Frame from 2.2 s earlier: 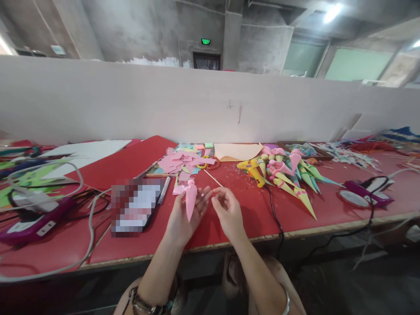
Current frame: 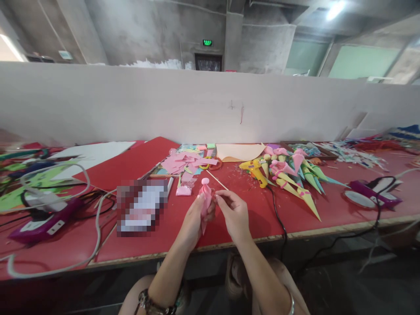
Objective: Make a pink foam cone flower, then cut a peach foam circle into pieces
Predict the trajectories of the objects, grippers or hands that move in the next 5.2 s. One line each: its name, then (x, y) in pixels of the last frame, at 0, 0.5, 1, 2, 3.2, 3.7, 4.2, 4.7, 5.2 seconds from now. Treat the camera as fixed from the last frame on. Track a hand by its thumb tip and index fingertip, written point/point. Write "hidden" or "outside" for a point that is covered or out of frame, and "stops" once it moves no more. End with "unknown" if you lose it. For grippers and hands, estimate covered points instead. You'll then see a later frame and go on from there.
pink foam cone with swirled top: (206, 199) (210, 202) (211, 198) (212, 196) (209, 196) (219, 198) (225, 191) stops
small clear bag of pink clay: (184, 188) (184, 188) (184, 188) (184, 188) (184, 188) (184, 188) (193, 193) (199, 200) (201, 204)
left hand: (207, 191)/(215, 195) (208, 193)/(216, 216) (209, 192)/(216, 212) (209, 193)/(215, 208) (202, 192)/(211, 206) (192, 195)/(193, 185) (191, 199)/(192, 187) (198, 206)/(201, 190) (200, 208)/(204, 189)
right hand: (217, 196)/(215, 194) (215, 200)/(214, 200) (216, 198)/(212, 196) (216, 198)/(216, 197) (206, 209)/(207, 193) (218, 198)/(223, 190) (224, 197)/(226, 189) (218, 198)/(208, 194) (211, 204)/(204, 203)

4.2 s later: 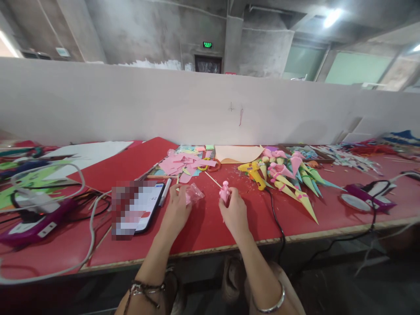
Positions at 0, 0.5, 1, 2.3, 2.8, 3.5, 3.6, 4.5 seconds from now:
small clear bag of pink clay: (192, 195) (199, 202) (201, 207) (210, 201) (204, 199) (202, 203) (201, 204) (201, 208)
left hand: (189, 201)/(191, 188) (197, 208)/(200, 191) (198, 210)/(203, 191) (184, 193)/(178, 182) (201, 194)/(203, 198) (195, 199)/(198, 202) (195, 198)/(197, 204) (199, 193)/(200, 209)
right hand: (223, 199)/(225, 191) (217, 200)/(207, 196) (210, 206)/(203, 205) (213, 201)/(211, 197) (212, 201)/(210, 199) (207, 204)/(202, 199) (208, 206)/(200, 203) (201, 212)/(197, 203)

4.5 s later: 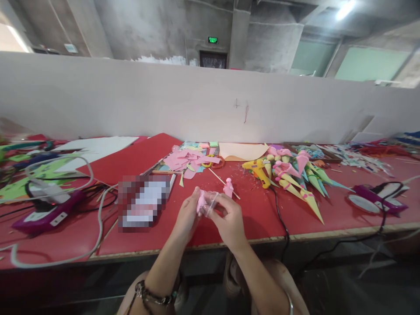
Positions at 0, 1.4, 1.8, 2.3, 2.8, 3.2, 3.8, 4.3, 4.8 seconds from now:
small clear bag of pink clay: (206, 203) hidden (198, 188) (196, 185) stops
right hand: (205, 208)/(201, 198) (224, 192)/(223, 189) (221, 194)/(221, 194) (214, 200)/(210, 197) (213, 203)/(207, 196) (222, 194)/(219, 198) (241, 185)/(237, 184) (240, 186)/(237, 180) (231, 191)/(227, 184)

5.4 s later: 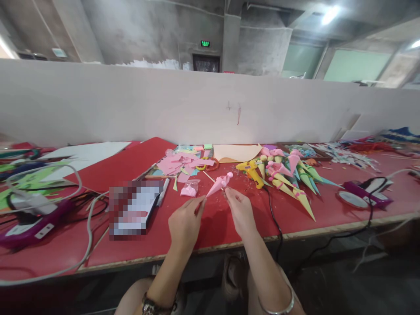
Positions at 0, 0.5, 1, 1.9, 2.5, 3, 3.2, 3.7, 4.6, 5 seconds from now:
pink foam cone with swirled top: (219, 185) (221, 189) (212, 195) (196, 191) (206, 193) (212, 194) (212, 194) (214, 194) (213, 193) (222, 195)
left hand: (202, 201)/(203, 198) (214, 205)/(213, 195) (213, 204)/(216, 192) (208, 200)/(208, 200) (204, 192)/(214, 206) (212, 195)/(218, 209) (212, 197)/(217, 210) (211, 197)/(213, 215) (212, 196)/(215, 215) (183, 194)/(178, 184)
right hand: (226, 190)/(222, 187) (226, 190)/(222, 189) (217, 198)/(214, 192) (223, 192)/(220, 191) (222, 192)/(219, 189) (218, 196)/(215, 193) (220, 194)/(214, 192) (218, 195)/(222, 183) (213, 200)/(214, 186) (222, 192)/(223, 185)

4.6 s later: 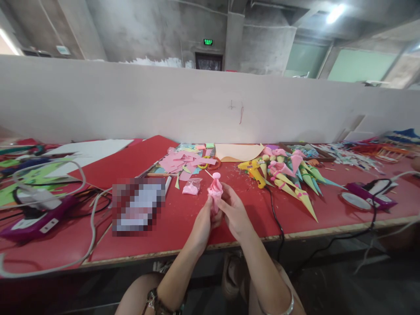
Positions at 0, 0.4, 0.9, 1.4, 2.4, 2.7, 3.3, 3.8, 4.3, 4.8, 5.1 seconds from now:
pink foam cone with swirled top: (215, 192) (224, 193) (224, 194) (228, 194) (222, 181) stops
small clear bag of pink clay: (191, 187) (191, 187) (191, 187) (191, 187) (205, 196) (207, 198) (205, 206) (207, 209) (210, 211) (209, 207) (208, 207)
left hand: (214, 195)/(217, 213) (186, 192)/(180, 182) (174, 194)/(162, 183) (196, 193)/(195, 180) (199, 203)/(203, 181) (204, 207)/(207, 183) (207, 208)/(210, 199) (206, 212)/(215, 194) (207, 215)/(216, 191) (208, 212)/(213, 186) (209, 213)/(213, 185)
right hand: (216, 198)/(217, 184) (224, 190)/(225, 183) (223, 191)/(224, 184) (226, 190)/(227, 184) (218, 197)/(212, 191) (212, 200)/(210, 195) (209, 208)/(202, 203) (210, 213)/(202, 212) (212, 215)/(205, 214) (212, 211)/(203, 208) (210, 213)/(203, 209)

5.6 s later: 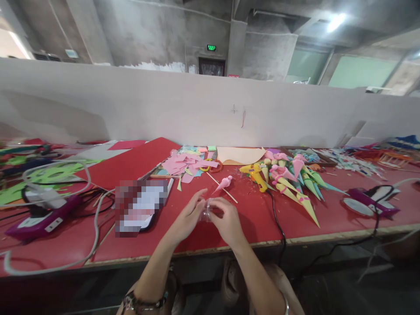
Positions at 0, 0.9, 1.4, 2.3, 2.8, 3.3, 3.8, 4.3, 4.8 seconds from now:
pink foam cone with swirled top: (224, 184) (224, 184) (224, 184) (224, 184) (224, 184) (230, 181) (208, 180) (199, 191) (212, 201)
small clear bag of pink clay: (205, 210) (200, 202) (189, 200) stops
left hand: (203, 200)/(206, 191) (197, 196)/(197, 205) (213, 202)/(214, 197) (213, 198)/(213, 194) (221, 192)/(219, 182) (231, 182)/(227, 178) (213, 182)/(210, 178) (192, 183)/(206, 186) (211, 187)/(217, 198)
right hand: (208, 211)/(202, 207) (222, 195)/(218, 195) (217, 197)/(216, 202) (230, 189)/(227, 194) (239, 187)/(235, 190) (238, 186)/(234, 188) (239, 186)/(235, 184) (228, 192)/(224, 190) (225, 194)/(221, 192)

